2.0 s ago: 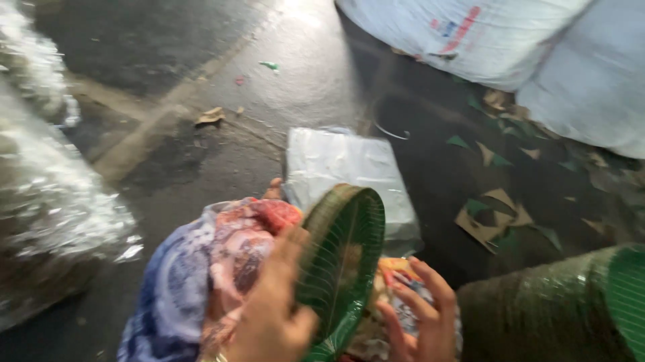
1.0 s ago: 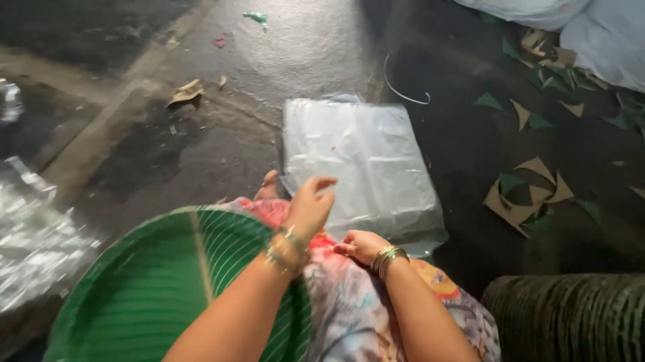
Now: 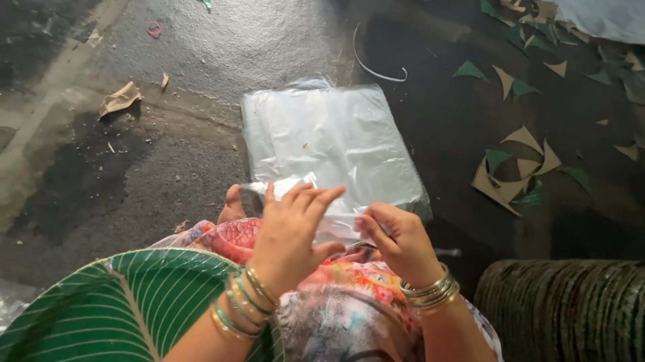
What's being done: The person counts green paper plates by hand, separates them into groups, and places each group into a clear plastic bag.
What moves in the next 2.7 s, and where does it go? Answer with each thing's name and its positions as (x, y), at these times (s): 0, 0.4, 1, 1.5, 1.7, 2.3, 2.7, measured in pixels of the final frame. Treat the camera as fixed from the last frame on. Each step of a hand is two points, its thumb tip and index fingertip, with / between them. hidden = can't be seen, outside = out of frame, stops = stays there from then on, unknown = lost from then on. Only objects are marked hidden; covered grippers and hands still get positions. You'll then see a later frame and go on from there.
clear plastic bag: (328, 216) (330, 219) (337, 231) (346, 238) (344, 237) (351, 195) (224, 179)
left hand: (342, 242)/(339, 189) (325, 219)/(329, 210) (339, 232)/(338, 230) (335, 224)/(320, 224) (335, 215)/(330, 201) (235, 166)/(237, 146) (87, 181)/(134, 141)
right hand: (365, 220)/(362, 226) (371, 214)/(367, 230) (367, 212)/(367, 217) (364, 228)/(368, 202) (362, 226)/(362, 224) (470, 195)/(466, 162) (335, 196)/(305, 161)

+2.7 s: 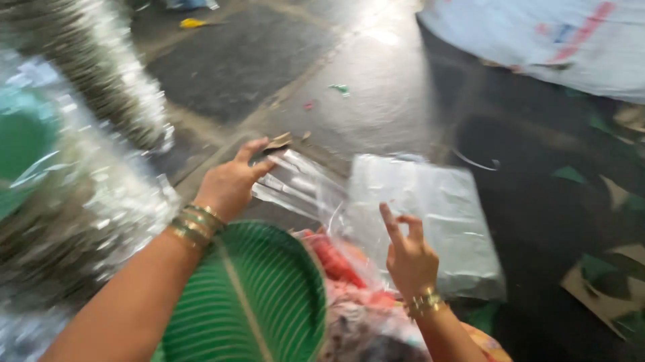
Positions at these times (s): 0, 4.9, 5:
right hand: (402, 246)/(383, 208) outside outside

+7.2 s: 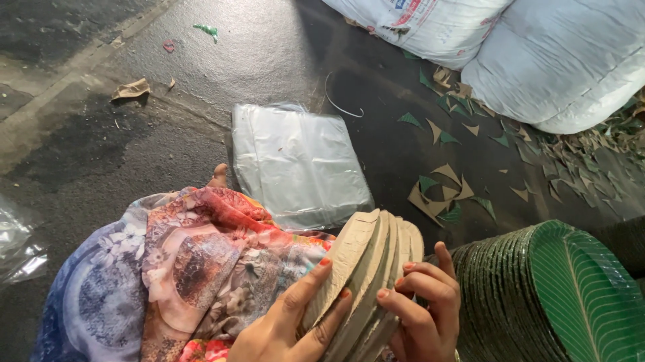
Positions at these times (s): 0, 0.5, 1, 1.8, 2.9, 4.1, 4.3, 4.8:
stack of green paper plates: (363, 287) (363, 274) (163, 303) (138, 229) stops
clear plastic bag: hidden hidden hidden (303, 197) (266, 173) (294, 180) (299, 165) (301, 186)
left hand: (321, 330)/(347, 297) (317, 317)/(337, 282) outside (269, 172)/(270, 162) (304, 197)/(297, 196) (292, 163)/(298, 152) (309, 177)/(313, 172) (312, 196)/(304, 195)
right hand: (374, 304)/(383, 286) (371, 299)/(388, 277) (411, 271)/(420, 249) (298, 217)/(311, 207) (317, 196)/(320, 185) (297, 206)/(307, 203) (318, 177)/(333, 165) (344, 182)/(348, 179)

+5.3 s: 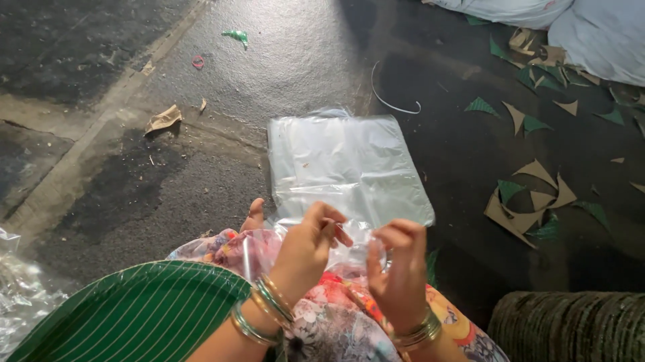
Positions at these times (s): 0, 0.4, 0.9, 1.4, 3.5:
clear plastic bag: (338, 246) (350, 234) (394, 231) (251, 210) hidden
left hand: (337, 234)/(338, 225) (312, 220)/(315, 194) (307, 227)/(331, 225) (137, 200)/(179, 160) outside
right hand: (376, 241)/(379, 227) (402, 229)/(395, 222) (481, 220)/(479, 192) (352, 234)/(331, 196) unknown

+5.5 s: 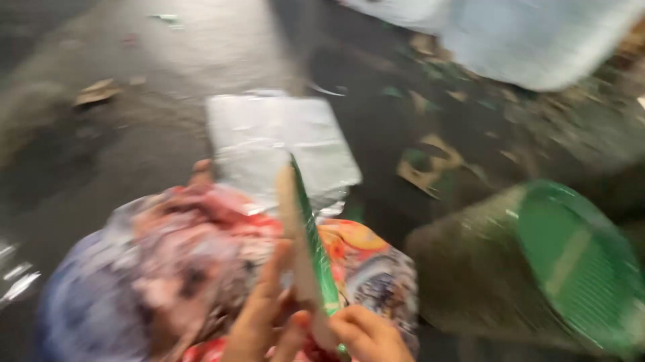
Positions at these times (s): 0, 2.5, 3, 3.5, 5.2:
stack of green paper plates: (310, 256) hidden hidden (214, 247) (313, 272)
right hand: (343, 339)/(327, 328) (513, 268)/(528, 245) (525, 257)/(535, 236) (552, 261)/(562, 251) (340, 293)/(359, 301)

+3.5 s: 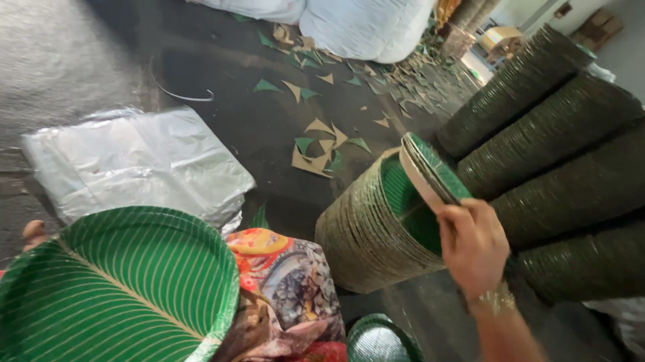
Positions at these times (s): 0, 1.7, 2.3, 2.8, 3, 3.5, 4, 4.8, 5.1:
stack of green paper plates: (119, 292) (217, 302) (228, 304) (199, 302) outside outside stops
clear plastic bag: hidden hidden hidden hidden hidden hidden (153, 226) (138, 224) (132, 224)
right hand: (440, 221)/(444, 212) (243, 321)/(262, 325) (247, 326)/(246, 322) (243, 332)/(239, 312) (270, 346)/(271, 328) (268, 260)/(267, 244) (170, 262)/(178, 241) (148, 259)/(145, 197) (151, 250)/(137, 197)

